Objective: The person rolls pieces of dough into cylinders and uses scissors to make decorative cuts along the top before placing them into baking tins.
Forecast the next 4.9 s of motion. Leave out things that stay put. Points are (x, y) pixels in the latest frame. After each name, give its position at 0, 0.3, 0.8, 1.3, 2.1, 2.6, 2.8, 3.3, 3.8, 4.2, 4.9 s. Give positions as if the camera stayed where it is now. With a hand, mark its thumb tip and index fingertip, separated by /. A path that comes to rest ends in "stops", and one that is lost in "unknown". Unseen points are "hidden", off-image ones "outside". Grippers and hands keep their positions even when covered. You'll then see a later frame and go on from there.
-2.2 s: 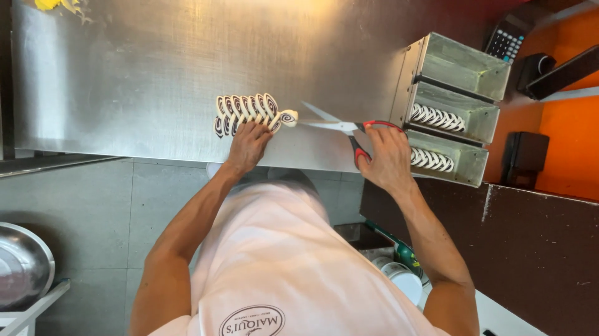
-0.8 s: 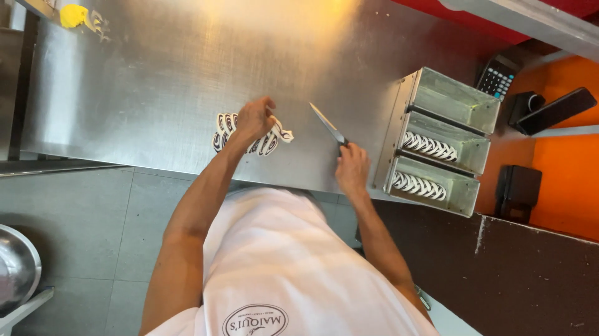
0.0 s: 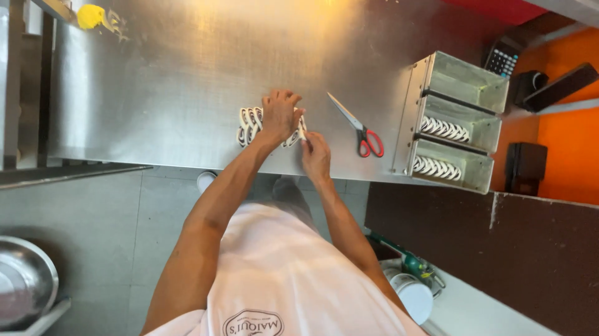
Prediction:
left hand: (301, 111)/(300, 99) (271, 130)/(271, 122) (273, 160)/(274, 152) (285, 167)/(284, 151) (253, 172)/(253, 153) (289, 163)/(290, 150) (285, 171)/(287, 150) (262, 176)/(266, 151) (199, 189)/(199, 180) (160, 203)/(159, 194) (172, 221)/(173, 214)
right hand: (303, 140)/(303, 134) (301, 138)/(301, 135) (298, 166)/(292, 157) (290, 167)/(285, 154) (259, 170)/(254, 154) (297, 153)/(291, 148) (292, 154)/(288, 145) (281, 150)/(276, 148) (255, 70)/(255, 48) (230, 71)/(228, 46) (247, 61)/(245, 37)

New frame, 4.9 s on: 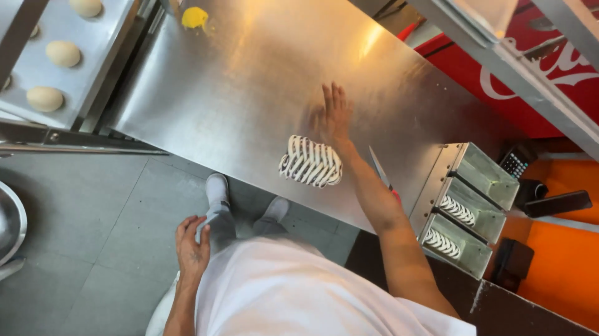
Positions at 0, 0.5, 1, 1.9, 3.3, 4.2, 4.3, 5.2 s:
cut dough with dark swirls: (311, 161) (311, 161) (311, 161) (311, 161) (318, 168) (315, 170) (315, 169) (321, 173)
left hand: (206, 227)/(205, 218) (224, 243)/(221, 236) (182, 181)/(182, 173) (319, 206)/(324, 191) (325, 164)/(332, 151) (306, 164)/(307, 150) (304, 159)/(307, 147) (324, 176)/(322, 155)
right hand: (320, 106)/(325, 86) (334, 123)/(347, 106) (307, 107)/(318, 87) (329, 201)/(329, 190) (333, 158)/(338, 151) (307, 158)/(311, 148) (306, 157)/(310, 146) (334, 157)/(338, 150)

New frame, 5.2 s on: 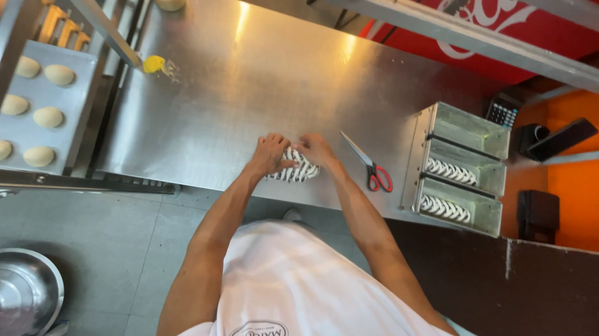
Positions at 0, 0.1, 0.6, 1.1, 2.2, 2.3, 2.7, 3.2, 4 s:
cut dough with dark swirls: (291, 164) (291, 163) (291, 165) (291, 164) (292, 159) (292, 155) (294, 133) (296, 109) (296, 166)
left hand: (294, 166)/(287, 147) (295, 163)/(287, 147) (293, 162)/(287, 150) (291, 162)/(285, 151) (291, 181)/(287, 145) (290, 176)/(288, 138) (292, 149)/(290, 114) (293, 122)/(291, 91) (284, 175)/(283, 159)
right hand: (293, 144)/(299, 138) (289, 151)/(294, 146) (288, 154)/(295, 148) (287, 154)/(293, 149) (294, 177)/(297, 146) (293, 173)/(298, 139) (296, 149)/(300, 117) (298, 120)/(302, 95) (302, 176)/(300, 158)

